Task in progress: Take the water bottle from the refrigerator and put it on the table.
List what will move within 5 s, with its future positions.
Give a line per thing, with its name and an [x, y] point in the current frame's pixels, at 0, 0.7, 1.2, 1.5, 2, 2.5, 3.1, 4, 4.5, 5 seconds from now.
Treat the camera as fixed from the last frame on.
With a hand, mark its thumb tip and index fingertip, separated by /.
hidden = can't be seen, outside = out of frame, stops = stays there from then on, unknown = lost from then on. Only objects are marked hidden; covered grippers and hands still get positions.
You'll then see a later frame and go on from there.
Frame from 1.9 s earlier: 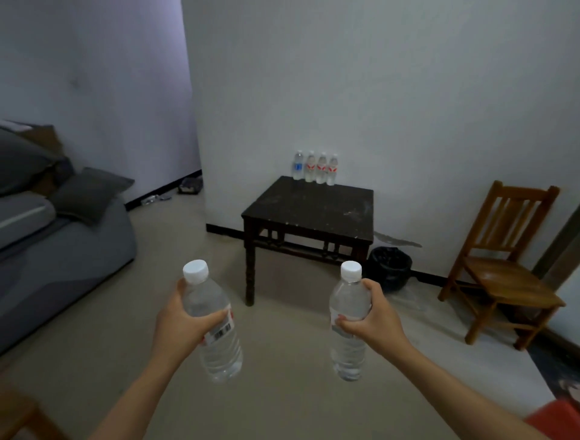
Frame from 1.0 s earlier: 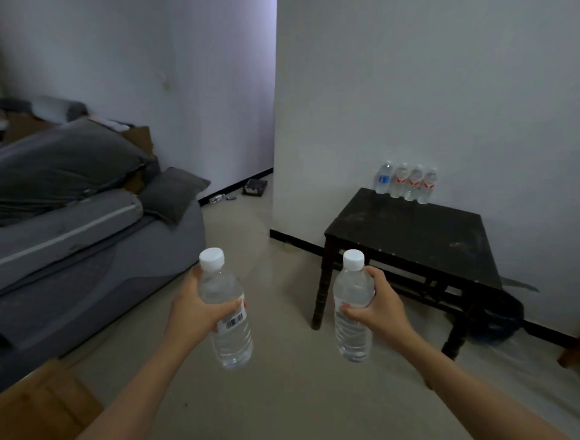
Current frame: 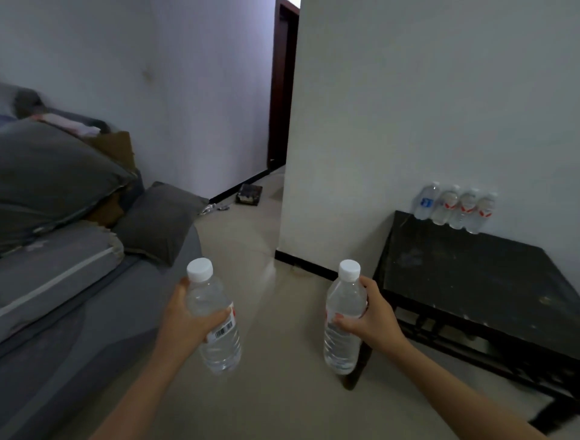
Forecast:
clear water bottle with red-and-white label: [214, 318] [272, 228] [273, 213] [275, 195] [325, 202] [391, 194] [428, 207] stops
clear water bottle with red-and-white label: [344, 319] [351, 243] [331, 226] [329, 214] [369, 220] [429, 222] [450, 218] [450, 211] stops
left hand: [238, 310]/[212, 282] [285, 216]/[272, 203] [282, 200]/[273, 192] [283, 183]/[276, 177] [332, 193]/[328, 186] [398, 188]/[396, 179] [433, 202]/[433, 196] [435, 206]/[434, 195] [409, 199]/[410, 192] [395, 189]/[399, 185]
right hand: [332, 318]/[350, 278] [341, 237]/[355, 216] [322, 218]/[334, 205] [320, 205]/[334, 194] [360, 208]/[377, 200] [420, 211]/[439, 204] [442, 208]/[461, 204] [444, 202]/[468, 200] [431, 209]/[451, 208] [410, 208]/[427, 206]

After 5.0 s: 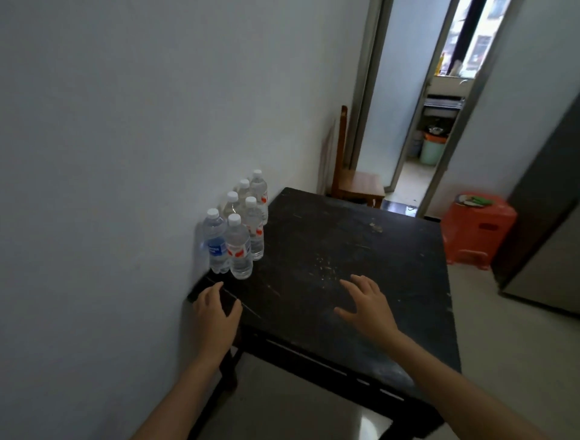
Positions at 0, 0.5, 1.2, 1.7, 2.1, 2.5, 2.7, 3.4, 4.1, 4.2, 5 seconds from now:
left hand: [235, 299]/[218, 281] [314, 378]/[306, 340] unknown
right hand: [334, 302]/[340, 272] outside unknown

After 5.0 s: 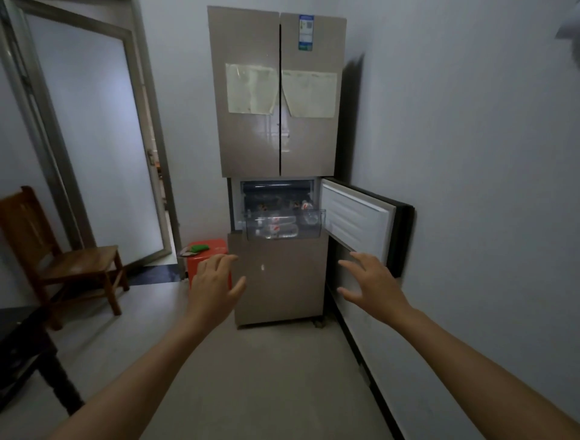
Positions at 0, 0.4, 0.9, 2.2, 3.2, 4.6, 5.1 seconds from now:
left hand: [243, 278]/[235, 260] [242, 233]/[237, 221] [277, 225]/[273, 215] [264, 212]/[262, 208] [259, 204]/[253, 211] [258, 231]/[258, 236] [265, 219]/[260, 220]
right hand: [342, 296]/[344, 265] [316, 251]/[317, 229] [331, 239]/[330, 221] [293, 212]/[291, 204] [278, 211]/[274, 206] [278, 209]/[280, 200] [278, 210]/[282, 201]

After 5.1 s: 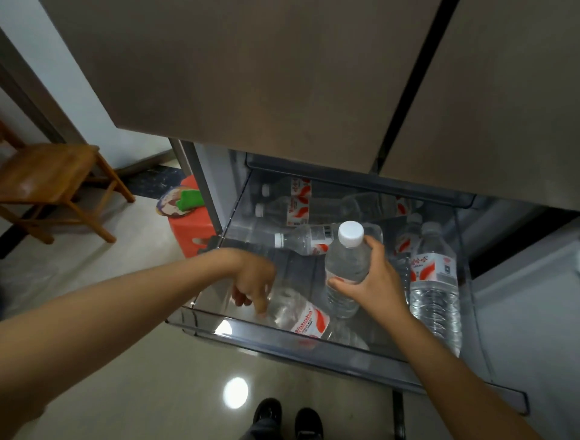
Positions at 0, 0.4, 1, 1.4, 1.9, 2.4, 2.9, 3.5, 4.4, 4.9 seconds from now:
clear water bottle with red-and-white label: [346, 270] [339, 276] [344, 274] [352, 276] [357, 271] [224, 147] [16, 303] [82, 355] hidden hidden
clear water bottle with red-and-white label: [310, 320] [256, 279] [259, 270] [254, 268] [240, 253] outside outside outside hidden hidden
left hand: [265, 315]/[254, 306] [264, 267]/[253, 245] [265, 262]/[256, 227] [268, 279]/[246, 234] [258, 253]/[221, 209] outside outside outside unknown
right hand: [327, 281]/[357, 234] [320, 284]/[344, 236] [324, 280]/[352, 233] [331, 284]/[356, 230] [333, 275]/[367, 222] [171, 161]/[256, 2] outside [57, 392]/outside unknown

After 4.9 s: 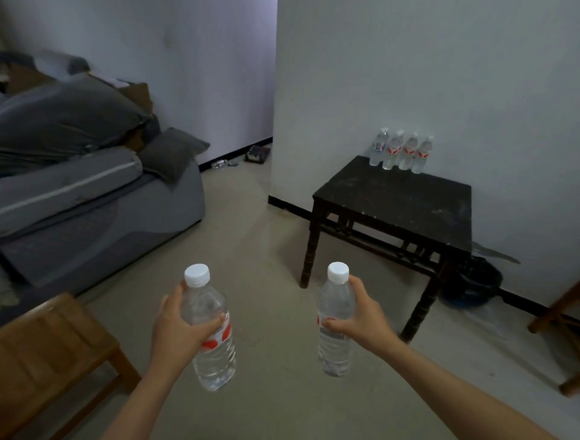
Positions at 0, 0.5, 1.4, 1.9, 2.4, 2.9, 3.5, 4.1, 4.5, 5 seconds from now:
clear water bottle with red-and-white label: [336, 321] [295, 230] [242, 177] [250, 150] [247, 141] [256, 139] [284, 132] [316, 130] [323, 147] [353, 155]
clear water bottle with red-and-white label: [208, 329] [204, 220] [169, 154] [200, 127] [209, 115] [224, 116] [260, 118] [305, 117] [320, 129] [350, 133]
left hand: [226, 317]/[195, 282] [215, 211]/[192, 193] [174, 147]/[171, 140] [206, 122]/[202, 115] [213, 110]/[214, 105] [228, 112]/[232, 108] [266, 114]/[267, 112] [308, 115]/[311, 115] [323, 129]/[328, 130] [352, 138]/[358, 129]
right hand: [321, 319]/[336, 276] [282, 225]/[294, 197] [228, 169]/[244, 152] [239, 143]/[254, 131] [238, 133]/[253, 124] [248, 130]/[264, 123] [278, 125]/[290, 118] [312, 124]/[323, 116] [321, 137]/[334, 135] [351, 147]/[363, 141]

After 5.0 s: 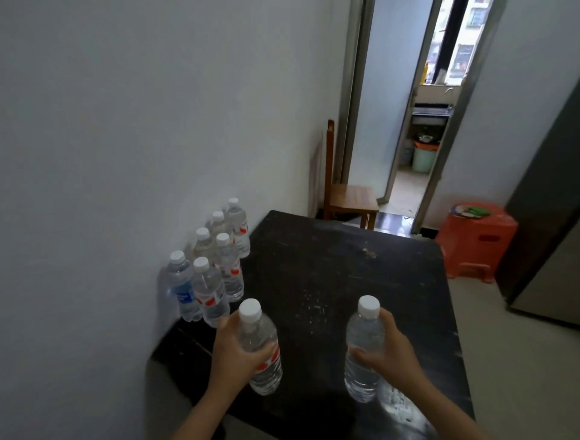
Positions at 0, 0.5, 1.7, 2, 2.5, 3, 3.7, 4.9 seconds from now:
clear water bottle with red-and-white label: [364, 350] [348, 301] [272, 232] [260, 233] stops
clear water bottle with red-and-white label: [259, 348] [271, 306] [254, 257] [251, 262] [250, 256] [248, 241] [246, 248] [246, 248]
left hand: [276, 346]/[255, 316] [289, 286]/[267, 263] [262, 232]/[240, 226] [258, 237]/[236, 231] [255, 231]/[234, 223] [263, 232]/[248, 216] [256, 271]/[251, 248] outside/[359, 408]
right hand: [348, 353]/[367, 308] [336, 297]/[350, 263] [262, 230]/[271, 211] [250, 231]/[258, 214] [251, 223]/[254, 214] [280, 225]/[283, 204] [308, 272]/[307, 250] outside

